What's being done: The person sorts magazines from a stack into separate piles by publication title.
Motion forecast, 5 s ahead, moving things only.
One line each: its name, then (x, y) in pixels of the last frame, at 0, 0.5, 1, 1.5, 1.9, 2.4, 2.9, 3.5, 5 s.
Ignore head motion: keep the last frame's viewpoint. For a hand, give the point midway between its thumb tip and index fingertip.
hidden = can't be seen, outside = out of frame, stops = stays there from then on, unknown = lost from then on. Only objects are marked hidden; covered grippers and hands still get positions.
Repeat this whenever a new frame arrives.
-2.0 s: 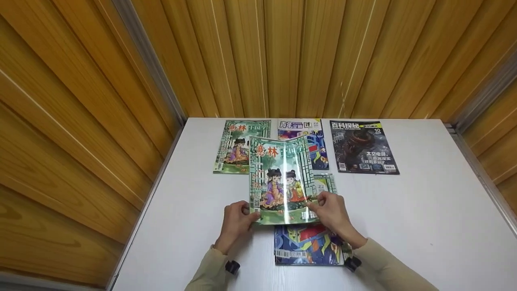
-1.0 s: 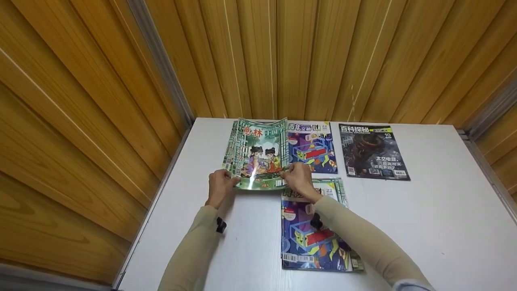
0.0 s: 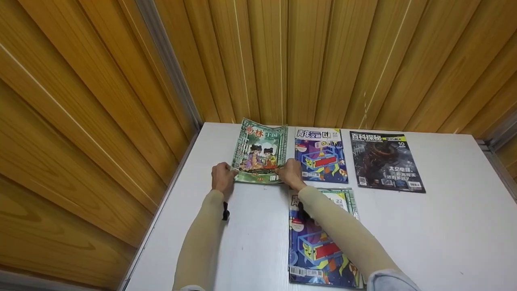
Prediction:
left hand: (238, 175) (236, 175) (237, 176) (235, 175) (242, 174) (259, 191) (285, 226) (298, 263) (303, 270)
right hand: (284, 173) (282, 174) (283, 173) (289, 176) (291, 180) (313, 191) (339, 219) (358, 261) (360, 270)

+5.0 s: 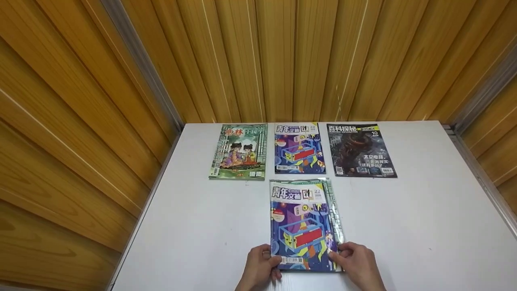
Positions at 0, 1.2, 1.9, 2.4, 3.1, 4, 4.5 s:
purple illustrated magazine: (302, 224) (305, 212) (304, 177) (301, 160) (299, 148) stops
left hand: (285, 259) (287, 245) (286, 206) (287, 185) (284, 169) stops
right hand: (339, 254) (337, 241) (335, 203) (330, 180) (325, 166) stops

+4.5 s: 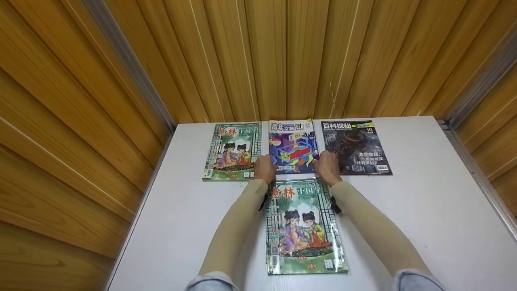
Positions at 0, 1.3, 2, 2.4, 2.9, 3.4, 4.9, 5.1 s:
green illustrated magazine: (304, 225) (304, 225) (304, 225) (304, 225) (302, 225) (302, 225) (283, 195) (278, 188)
left hand: (279, 168) (270, 209) (276, 250) (277, 258) (278, 261) (282, 261) (261, 231) (257, 224)
right hand: (321, 165) (334, 202) (340, 245) (339, 256) (340, 257) (340, 256) (320, 222) (315, 215)

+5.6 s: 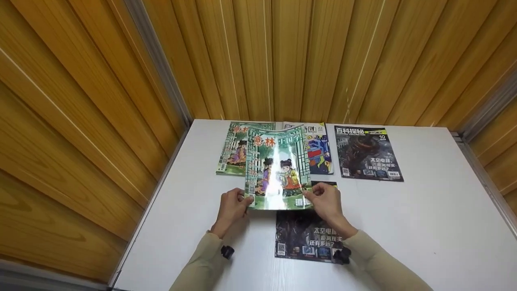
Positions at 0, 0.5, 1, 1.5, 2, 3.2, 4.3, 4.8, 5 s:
green illustrated magazine: (279, 167) (263, 155) (255, 146) (250, 145) stops
left hand: (255, 200) (241, 185) (231, 171) (227, 167) (225, 167) (225, 164) (277, 217) (278, 237) (280, 239)
right hand: (311, 195) (293, 179) (280, 168) (273, 166) (273, 168) (275, 171) (325, 201) (346, 229) (350, 240)

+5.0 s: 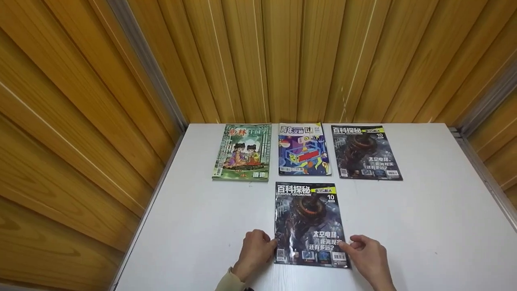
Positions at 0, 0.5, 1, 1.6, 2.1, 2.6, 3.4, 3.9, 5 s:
dark science magazine: (309, 222) (309, 222) (309, 223) (313, 221) (327, 208) (341, 190) (359, 162) (366, 154) (364, 151)
left hand: (279, 245) (281, 247) (282, 248) (288, 252) (301, 240) (315, 223) (335, 192) (344, 178) (345, 173)
right hand: (350, 243) (352, 250) (349, 253) (352, 254) (367, 244) (382, 225) (395, 194) (401, 179) (401, 173)

